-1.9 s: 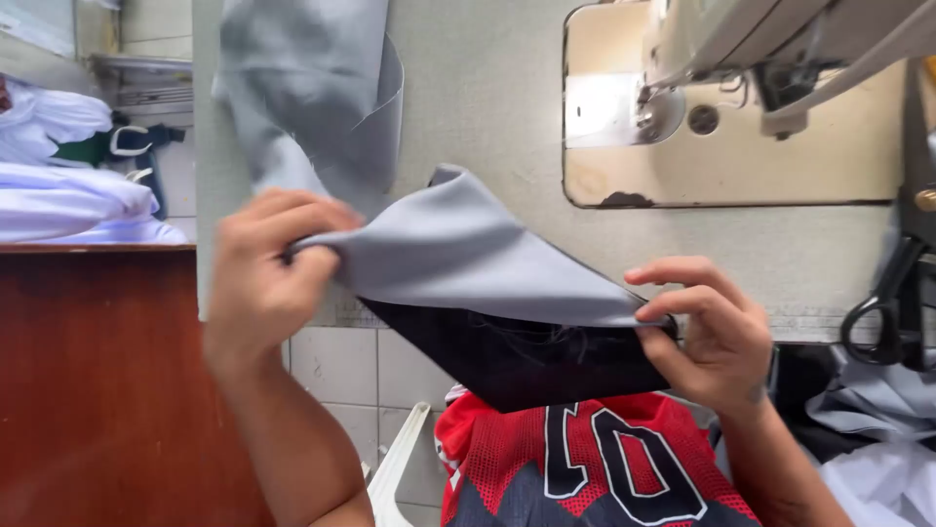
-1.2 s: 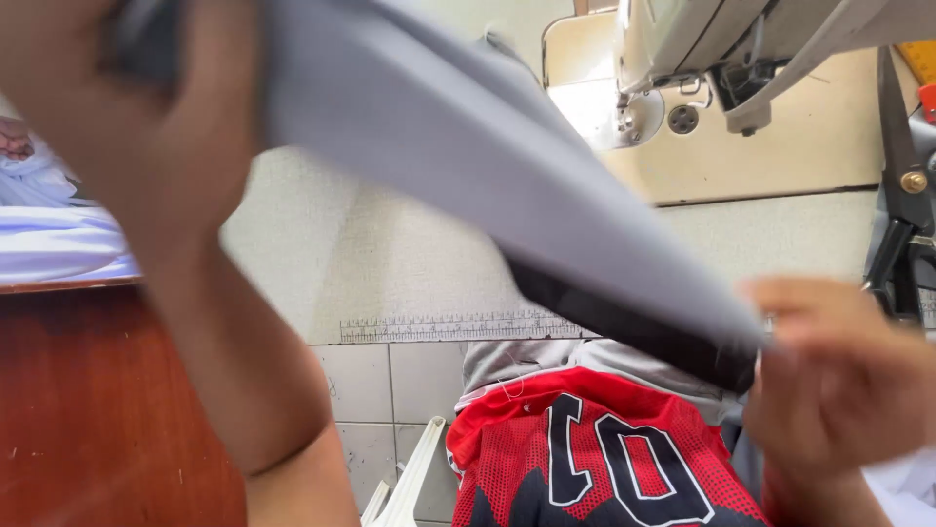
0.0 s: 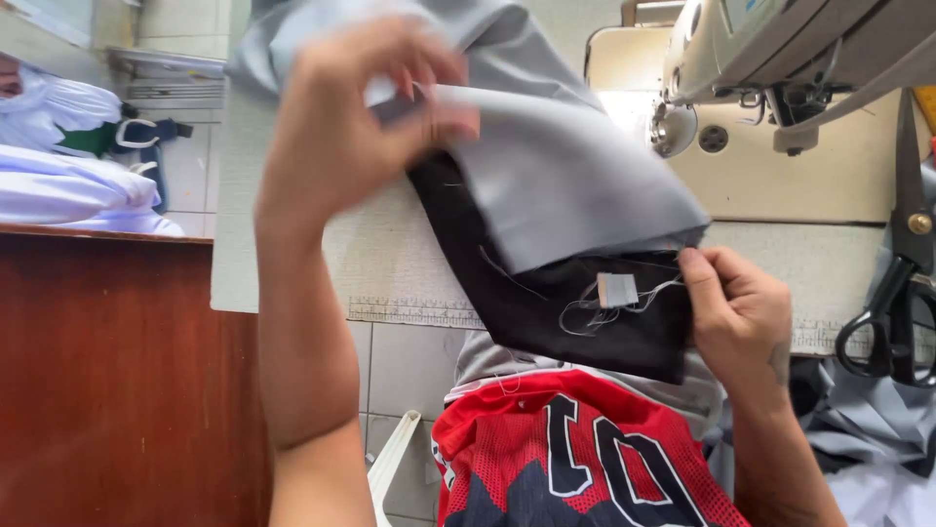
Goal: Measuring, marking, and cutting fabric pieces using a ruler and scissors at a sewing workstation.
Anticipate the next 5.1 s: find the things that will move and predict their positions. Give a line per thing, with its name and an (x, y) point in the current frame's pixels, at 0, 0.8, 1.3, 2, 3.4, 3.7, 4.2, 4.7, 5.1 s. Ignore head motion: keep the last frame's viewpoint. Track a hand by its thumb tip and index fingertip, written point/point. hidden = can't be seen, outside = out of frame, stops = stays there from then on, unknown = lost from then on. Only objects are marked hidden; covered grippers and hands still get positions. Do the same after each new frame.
gray trouser panel with black pocket lining: (541, 183) (502, 145) (403, 246) (445, 246) (437, 254) (513, 271) (497, 229) (480, 214) (478, 260)
small gray fabric scrap with white thread: (617, 290) (627, 283) (580, 177) (428, 54) stops
left hand: (484, 162)/(465, 136) (468, 194)/(466, 69) (439, 258)/(430, 298) (312, 297)/(285, 304) (398, 69)/(394, 32) (507, 186)/(506, 138) (423, 119)/(417, 111) (376, 77)/(377, 16) (552, 203)/(550, 171)
right hand: (687, 251)/(682, 287) (530, 335)/(520, 314) (437, 323)/(462, 253) (652, 235)/(636, 210) (577, 423)/(604, 421) (638, 457)/(624, 454) (569, 347)/(558, 329) (573, 351)/(594, 354) (608, 370)/(581, 372)

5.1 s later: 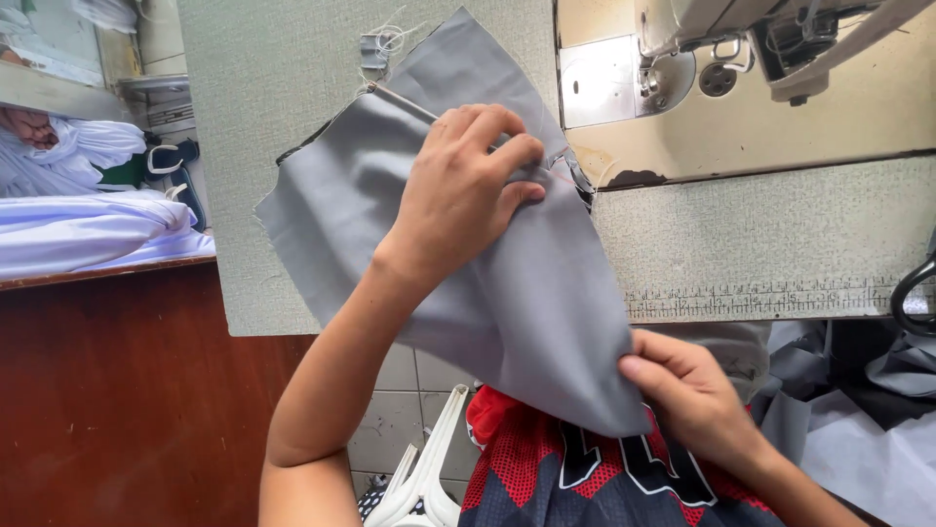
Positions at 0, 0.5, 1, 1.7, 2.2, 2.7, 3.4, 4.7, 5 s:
gray trouser panel with black pocket lining: (468, 263) (492, 240) (513, 225) (514, 239) (508, 225) (515, 230) (508, 176) (495, 159) (501, 184)
left hand: (540, 190)/(528, 158) (607, 217)/(592, 217) (616, 215)/(615, 207) (525, 157)/(496, 126) (632, 205)/(590, 209) (600, 170)/(573, 169) (611, 53)/(584, 64) (668, 154)/(652, 161) (643, 91)/(624, 108)
right hand: (624, 362)/(597, 364) (642, 365)/(646, 334) (693, 348)/(707, 339) (664, 293)/(658, 276) (664, 295)/(653, 274) (662, 292)/(648, 270) (623, 239)/(626, 196) (634, 258)/(638, 211) (634, 259)/(637, 214)

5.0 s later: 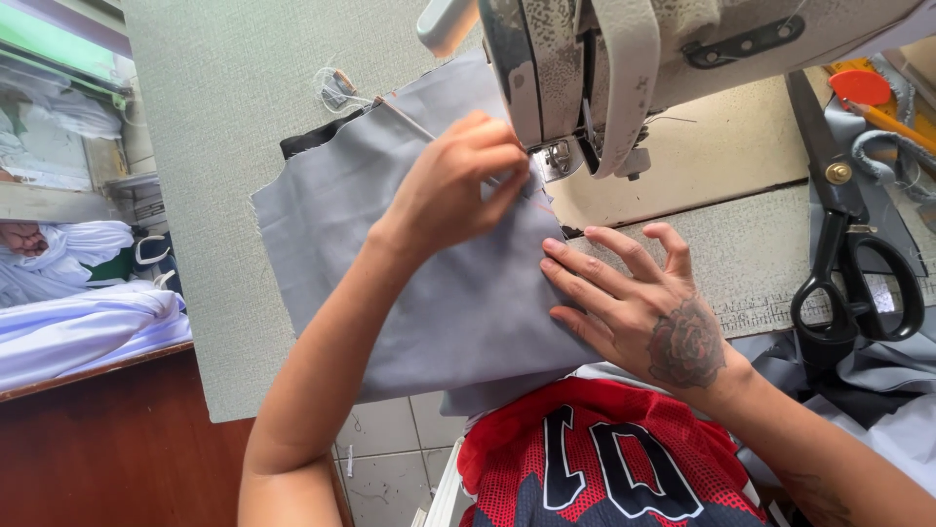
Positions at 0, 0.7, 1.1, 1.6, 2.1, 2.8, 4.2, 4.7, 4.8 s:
gray trouser panel with black pocket lining: (424, 256) (418, 244) (434, 255) (421, 258) (418, 257) (421, 233) (420, 215) (386, 215) (345, 226)
left hand: (527, 166)/(516, 181) (534, 202)/(533, 217) (467, 128)/(469, 95) (522, 205)/(510, 204) (519, 194)/(510, 192) (521, 140)/(510, 142) (507, 67)/(499, 66) (471, 95)/(471, 35) (391, 95)/(377, 39)
right hand: (551, 304)/(546, 266) (552, 307)/(545, 264) (553, 309)/(546, 267) (553, 305)/(547, 267) (554, 304)/(545, 264) (552, 268)/(549, 226) (590, 274)/(587, 240) unknown

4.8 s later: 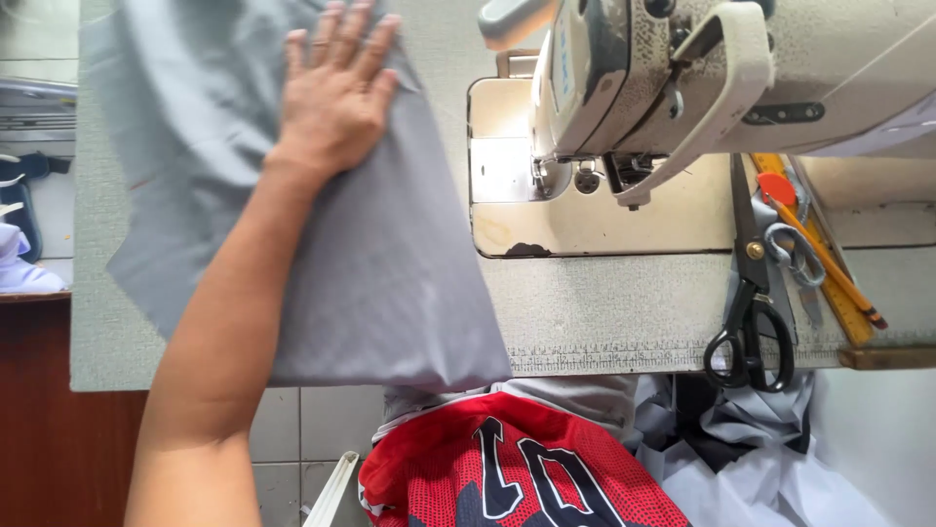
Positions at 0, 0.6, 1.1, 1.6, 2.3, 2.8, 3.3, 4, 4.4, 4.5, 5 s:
gray trouser panel with black pocket lining: (307, 198) (242, 295) (231, 305) (229, 319) (226, 317) (221, 314) (213, 318) (229, 311) (207, 319) (232, 326) (213, 207)
large black tailor's scissors: (753, 271) (752, 269) (694, 367) (500, 389) (496, 366) (482, 406) (474, 401) (499, 396) (517, 385) (589, 349) (754, 270)
left hand: (393, 78)/(392, 19) (432, 299)/(364, 259) (433, 318)/(354, 279) (428, 323)/(349, 290) (408, 342)/(354, 303) (338, 261)/(336, 269) (329, 268)/(333, 275) (362, 243)/(386, 245) (308, 242)/(296, 228) (277, 285)/(212, 264) (192, 95)/(170, 70)

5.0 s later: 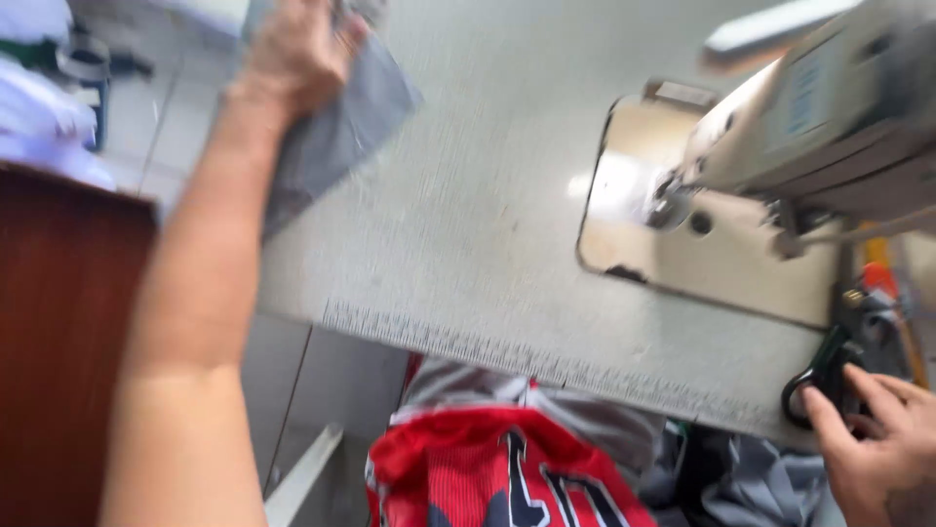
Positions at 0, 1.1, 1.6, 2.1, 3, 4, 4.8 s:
gray trouser panel with black pocket lining: (333, 132) (441, 217) (466, 212) (467, 228) (498, 199) (508, 199) (516, 194)
left hand: (359, 21)/outside (231, 199)/(217, 178) unknown
right hand: (807, 385)/(850, 361) (599, 340)/(612, 289) (622, 358)/(618, 314) (629, 353)/(624, 312) (607, 356)/(623, 316) (616, 350)/(619, 338) (597, 332)/(609, 289)

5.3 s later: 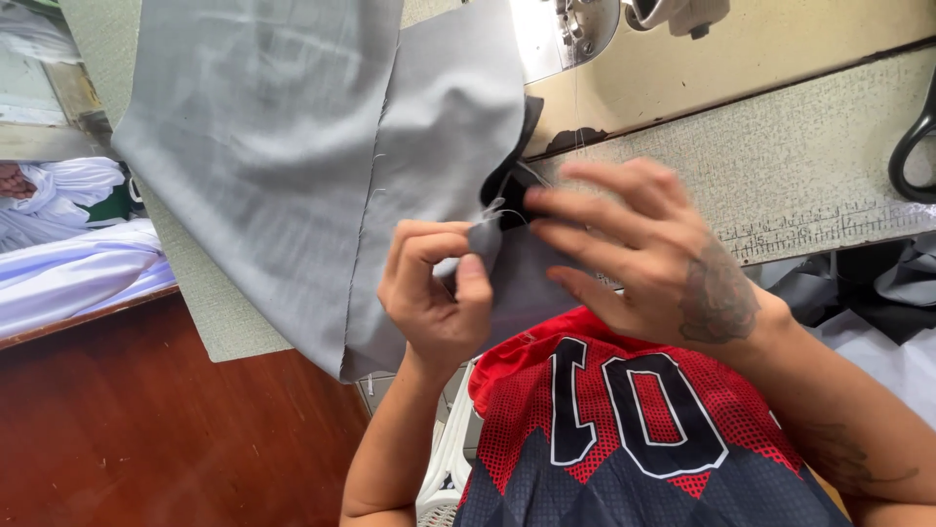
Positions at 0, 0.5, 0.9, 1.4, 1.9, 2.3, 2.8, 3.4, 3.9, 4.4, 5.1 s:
gray trouser panel with black pocket lining: (358, 176) (325, 174) (327, 180) (321, 201) (346, 190) (359, 182) (338, 179) (345, 187) (350, 200) (352, 199) (363, 177)
small gray fabric scrap with white thread: (579, 209) (579, 209) (454, 182) (615, 228) (683, 163) stops
left hand: (468, 253)/(471, 252) (310, 277)/(327, 275) (341, 284)/(351, 287) (421, 274)/(430, 276) (547, 254)/(538, 254) (562, 259)/(556, 250) (510, 247)/(534, 195) (536, 298)/(560, 231) (552, 234)/(541, 233) (553, 227)/(539, 256) (563, 241)/(560, 229)
right hand: (545, 267)/(531, 216) (508, 294)/(498, 227) (485, 194)/(430, 160) (609, 215)/(637, 223) (618, 250)/(621, 246) (581, 270)/(576, 258) (565, 246)/(560, 230) (571, 261)/(563, 222) (578, 263)/(575, 230) (572, 274)/(578, 244) (578, 271)/(582, 238)

